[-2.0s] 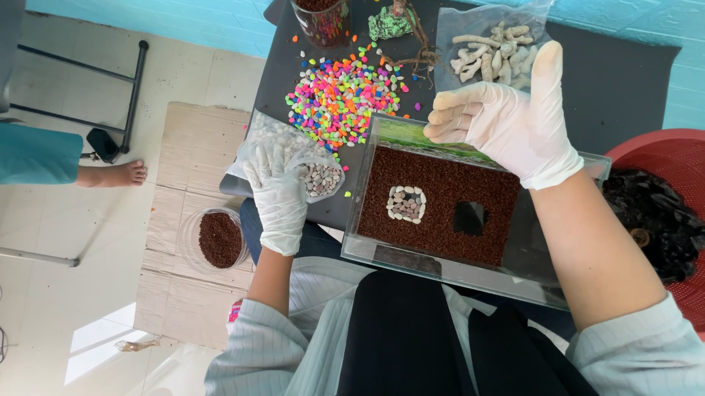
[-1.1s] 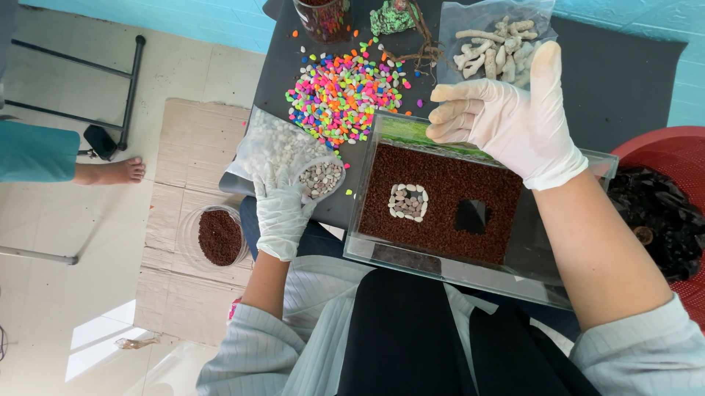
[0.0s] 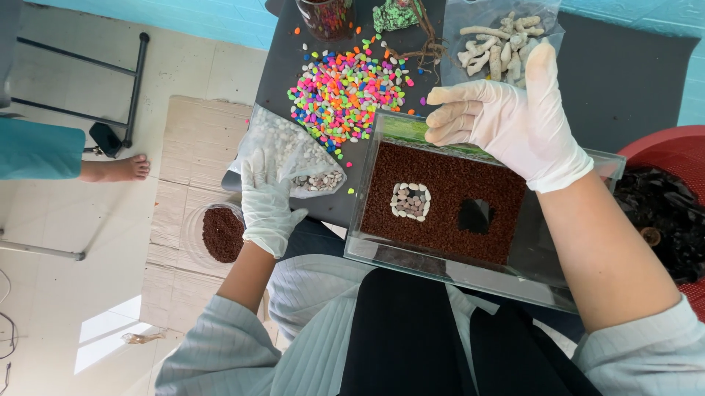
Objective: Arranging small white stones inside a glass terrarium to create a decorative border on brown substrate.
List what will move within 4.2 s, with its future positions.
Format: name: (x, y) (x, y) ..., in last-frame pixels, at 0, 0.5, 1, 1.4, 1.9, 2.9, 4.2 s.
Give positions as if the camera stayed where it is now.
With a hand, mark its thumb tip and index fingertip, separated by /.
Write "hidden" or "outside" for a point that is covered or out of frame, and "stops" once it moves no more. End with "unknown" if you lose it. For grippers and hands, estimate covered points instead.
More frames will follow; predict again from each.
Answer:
left hand: (306, 214)/(282, 190) (315, 210)/(301, 168) (334, 190)/(305, 164) (331, 195)/(298, 170) (329, 194)/(297, 167) (323, 182)/(298, 148) (317, 201)/(314, 183)
right hand: (546, 53)/(433, 102) (540, 55)/(431, 105) (541, 55)/(429, 104) (543, 53)/(430, 101) (554, 57)/(430, 102) (556, 61)/(431, 105) (469, 87)/(454, 114)

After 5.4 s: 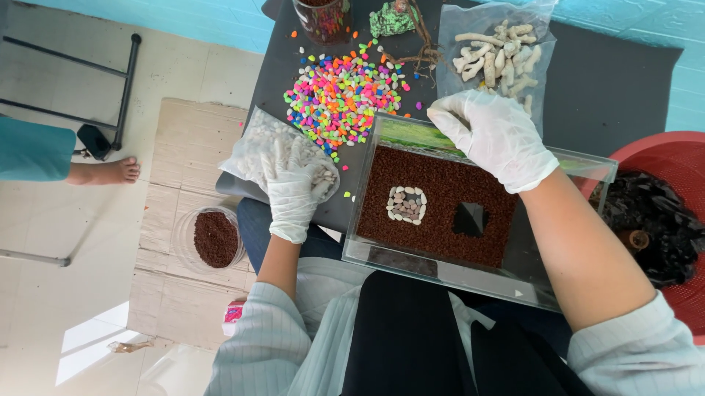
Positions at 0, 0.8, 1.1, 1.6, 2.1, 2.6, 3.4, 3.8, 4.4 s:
left hand: (331, 186)/(322, 168) (316, 187)/(310, 177) (334, 185)/(332, 168) (342, 172)/(333, 154) (339, 175)/(332, 167) (313, 192)/(303, 178) (301, 190)/(295, 181) (300, 198)/(297, 187) (298, 197)/(294, 171)

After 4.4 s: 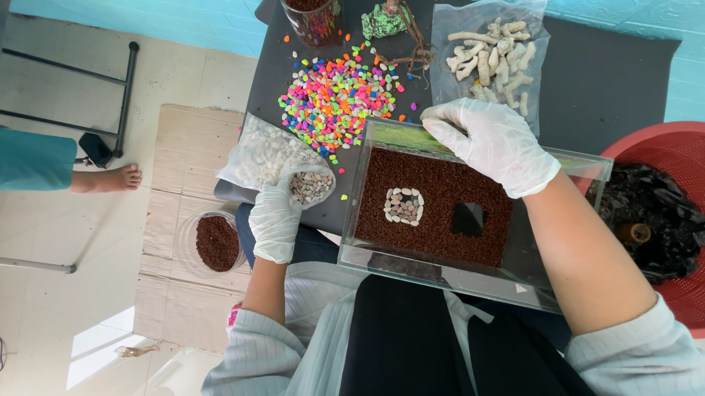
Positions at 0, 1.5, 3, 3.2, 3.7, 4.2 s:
small pinkish-grey pebble: hidden hidden (316, 192) (372, 212) (401, 200) hidden
left hand: (296, 201)/(292, 175) (299, 196)/(293, 187) (318, 199)/(310, 196) (372, 212)/(368, 206) (405, 207)/(401, 179) (406, 209)/(393, 174)
right hand: (432, 120)/(425, 116) (432, 123)/(424, 114) (433, 114)/(416, 101) (418, 166)/(403, 199) (407, 202)/(412, 214) (403, 202)/(404, 211)

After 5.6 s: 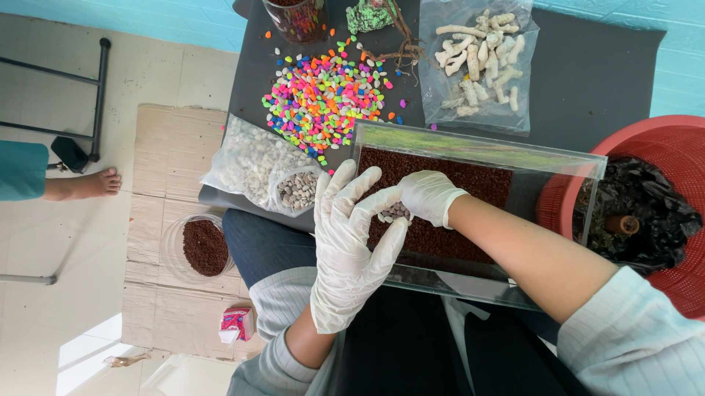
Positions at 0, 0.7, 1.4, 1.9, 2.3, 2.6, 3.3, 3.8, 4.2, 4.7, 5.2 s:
small pinkish-grey pebble: hidden hidden hidden hidden hidden hidden hidden hidden (278, 191) (389, 203) hidden
left hand: (405, 219)/(399, 194) (403, 218)/(397, 194) (309, 223)/(289, 193) (332, 220)/(294, 193) (314, 215)/(282, 198) (291, 208)/(269, 193) (276, 200)/(266, 194) (281, 193)/(270, 192) (280, 198)/(272, 194) (393, 205)/(383, 203) (373, 212)/(382, 187)
right hand: (412, 206)/(412, 211) (408, 200)/(413, 208) (390, 137)/(385, 102) (396, 154)/(391, 116) (395, 151)/(391, 115) (394, 150)/(390, 113) (396, 150)/(390, 113) (395, 149)/(390, 112) (397, 144)/(385, 102) (389, 199)/(391, 212) (408, 204)/(411, 209)

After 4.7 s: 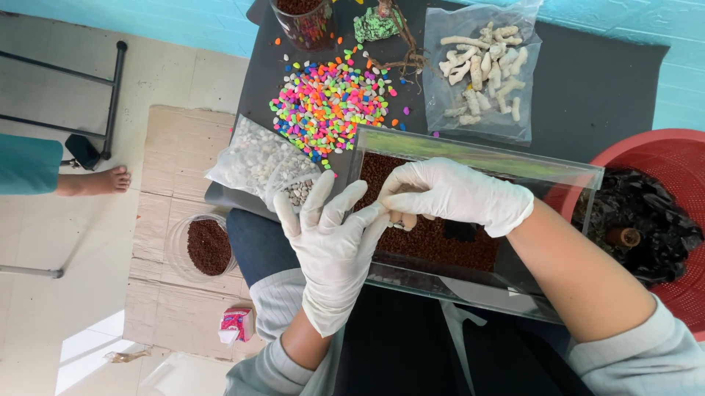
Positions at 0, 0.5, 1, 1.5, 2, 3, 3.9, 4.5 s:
left hand: (388, 208)/(379, 206) (369, 214)/(379, 190) (377, 200)/(377, 189) (376, 199)/(379, 190) (374, 202)/(379, 191) (299, 207)/(293, 187) (309, 207)/(307, 185) (305, 195)/(294, 186)
right hand: (384, 202)/(387, 214) (405, 209)/(408, 213) (432, 210)/(420, 206) (416, 202)/(417, 197) (430, 212)/(424, 211) (385, 192)/(409, 195) (389, 191)/(402, 188) (395, 186)/(415, 193)

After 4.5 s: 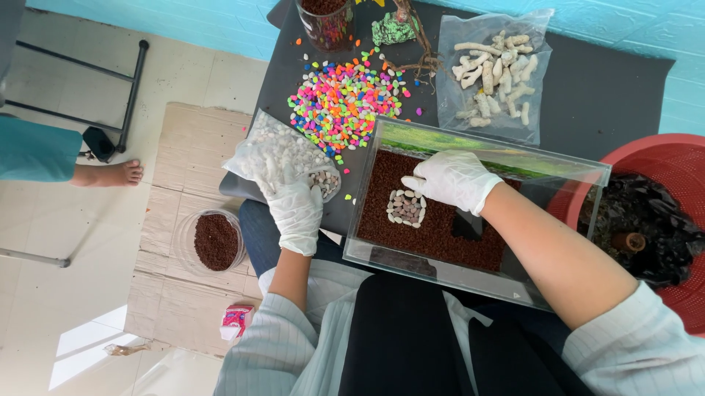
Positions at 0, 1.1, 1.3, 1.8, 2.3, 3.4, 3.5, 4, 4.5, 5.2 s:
left hand: (318, 187)/(308, 179) (324, 187)/(316, 175) (322, 183)/(314, 175) (316, 185)/(312, 180) (384, 194)/(380, 191) (304, 197)/(297, 177) (302, 195)/(293, 176) (300, 194)/(288, 175) (301, 192)/(288, 174) (273, 189)/(264, 170)
right hand: (408, 180)/(426, 188) (410, 179)/(423, 182) (410, 179)/(423, 181) (411, 182)/(419, 185) (387, 201)/(381, 205) (414, 198)/(423, 196) (409, 200)/(422, 199) (405, 190)/(419, 195) (407, 194)/(417, 201) (404, 185)/(419, 193)

